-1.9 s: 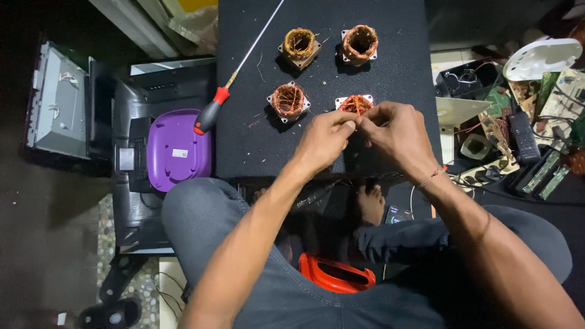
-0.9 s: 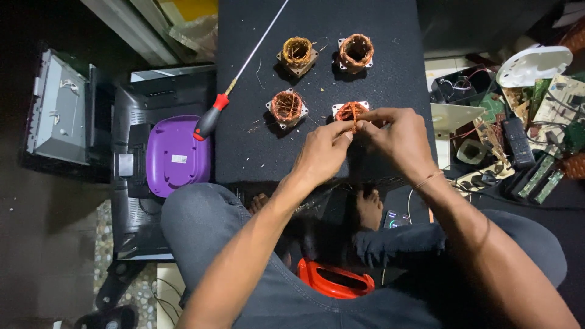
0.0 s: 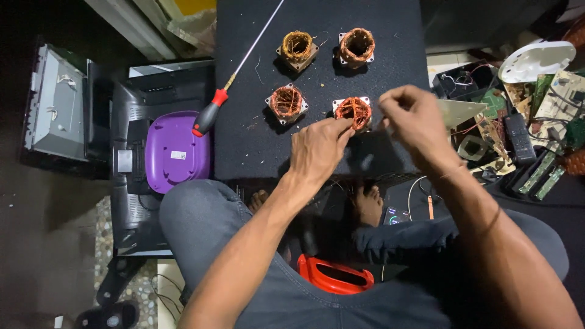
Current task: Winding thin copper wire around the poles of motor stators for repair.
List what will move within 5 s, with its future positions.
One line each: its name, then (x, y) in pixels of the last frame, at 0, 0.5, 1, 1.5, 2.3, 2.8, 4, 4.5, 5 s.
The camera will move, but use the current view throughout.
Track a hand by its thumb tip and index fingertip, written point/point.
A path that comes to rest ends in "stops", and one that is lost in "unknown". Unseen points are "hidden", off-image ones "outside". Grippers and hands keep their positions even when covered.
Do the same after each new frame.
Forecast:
left hand: (350, 133)/(355, 125) (332, 135)/(332, 125) (334, 124)/(339, 122) (292, 145)/(305, 138) (327, 135)/(321, 122) (330, 122)/(330, 122) (349, 121)/(350, 124) stops
right hand: (385, 105)/(381, 103) (366, 121)/(365, 116) (364, 123)/(361, 118) (367, 115)/(364, 114) (340, 146)/(341, 150) (342, 146)/(340, 152) (366, 127)/(357, 116) (367, 124)/(359, 120) (367, 126)/(359, 123)

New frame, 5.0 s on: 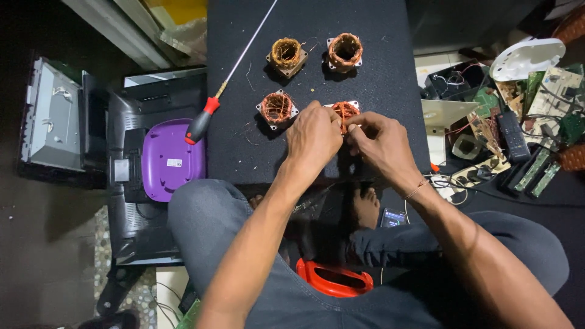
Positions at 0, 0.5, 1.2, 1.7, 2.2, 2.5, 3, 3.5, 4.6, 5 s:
left hand: (337, 124)/(338, 128) (333, 124)/(339, 125) (341, 127)/(348, 125) (342, 117)/(344, 120) (340, 121)/(349, 121) (339, 124)/(346, 120) (336, 124)/(344, 119) (343, 138)/(339, 134) (339, 123)/(337, 126) (341, 123)/(343, 125)
right hand: (354, 129)/(347, 126) (352, 129)/(347, 124) (354, 137)/(345, 126) (350, 149)/(342, 136) (351, 124)/(352, 127) (352, 121)/(352, 124) (351, 118)/(354, 117) (350, 118)/(354, 120) (355, 120)/(357, 124) (349, 124)/(353, 126)

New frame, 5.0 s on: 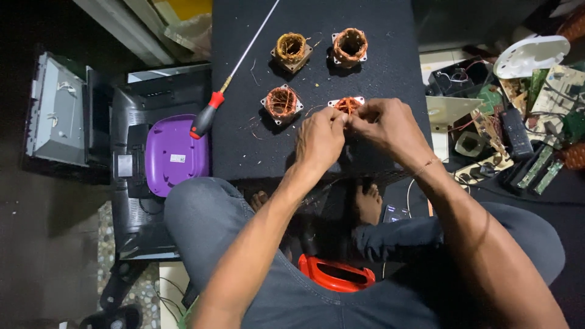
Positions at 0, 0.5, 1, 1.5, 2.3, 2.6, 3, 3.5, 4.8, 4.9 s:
square metal motor stator with bright orange-red copper windings: (347, 112) (350, 112) (351, 112) (352, 117) (343, 112) (344, 109) (365, 98) (377, 79) (342, 68) (346, 67)
left hand: (344, 117)/(346, 119) (338, 114)/(335, 110) (349, 119)/(352, 126) (357, 82)/(368, 97) (299, 153)/(329, 144) (253, 162)/(266, 153) (279, 152)/(288, 147) (310, 156)/(298, 133) (326, 78)/(332, 96) (328, 80)/(333, 97)
right hand: (351, 118)/(356, 120) (367, 107)/(364, 115) (374, 97)/(364, 92) (343, 139)/(346, 98) (337, 134)/(344, 88) (335, 135)/(347, 86) (354, 108)/(368, 78) (355, 102)/(386, 53) (321, 90)/(342, 45) (326, 91)/(343, 49)

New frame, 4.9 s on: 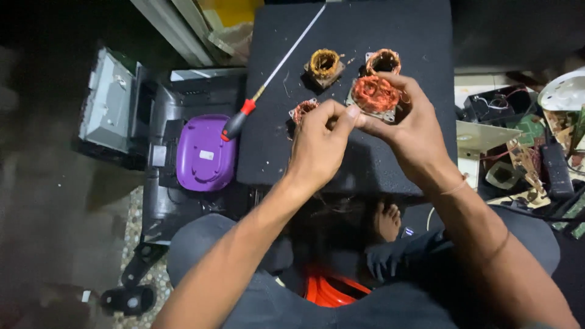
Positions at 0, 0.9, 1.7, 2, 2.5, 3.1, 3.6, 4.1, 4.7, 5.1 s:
square metal motor stator with bright orange-red copper windings: (375, 98) (379, 93) (374, 122) (373, 128) stops
left hand: (356, 109)/(359, 124) (360, 118)/(366, 128) (365, 122)/(370, 114) (362, 130)/(370, 125) (360, 136)/(367, 132) (367, 137)/(368, 134) (367, 141)/(373, 134) (363, 144)/(371, 138) (367, 136)/(365, 137) (364, 136)/(367, 134)
right hand: (353, 119)/(375, 79) (378, 79)/(387, 71) (401, 100)/(363, 118) (400, 109)/(361, 131) (371, 130)/(378, 142) (389, 139)/(384, 133) (387, 137)/(376, 129) (375, 127)/(375, 133) (378, 128)/(373, 133) (378, 132)/(372, 130)

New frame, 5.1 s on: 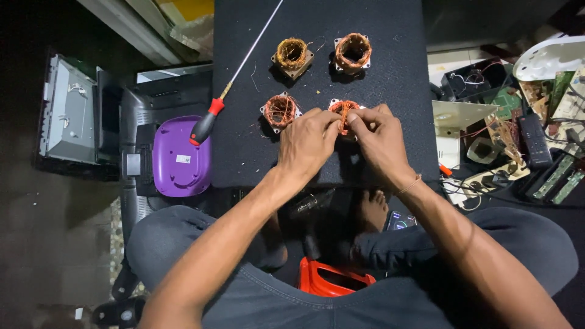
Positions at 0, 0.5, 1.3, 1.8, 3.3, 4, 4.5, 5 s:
left hand: (337, 124)/(340, 121) (338, 118)/(338, 119) (342, 122)/(339, 131) (343, 120)/(351, 124) (335, 125)/(345, 123) (338, 121)/(340, 121) (333, 125)/(334, 127) (336, 133)/(340, 148)

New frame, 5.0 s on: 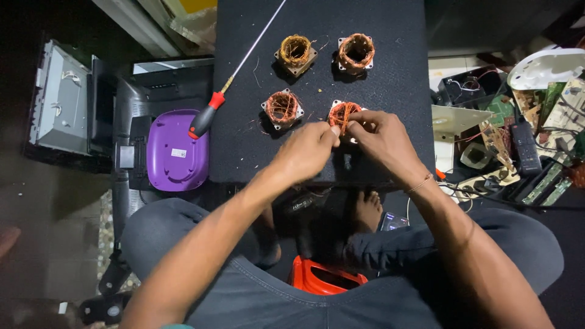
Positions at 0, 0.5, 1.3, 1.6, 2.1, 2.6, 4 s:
left hand: (335, 132)/(339, 148) (333, 140)/(331, 157) (328, 118)/(321, 127) (331, 115)/(324, 124) (326, 118)/(330, 118) (331, 123)/(328, 123) (328, 120)/(330, 124)
right hand: (351, 125)/(345, 118) (337, 125)/(333, 139) (337, 142)/(336, 148) (353, 152)/(349, 165) (337, 163)/(333, 168) (340, 162)/(333, 161) (325, 149)/(347, 110)

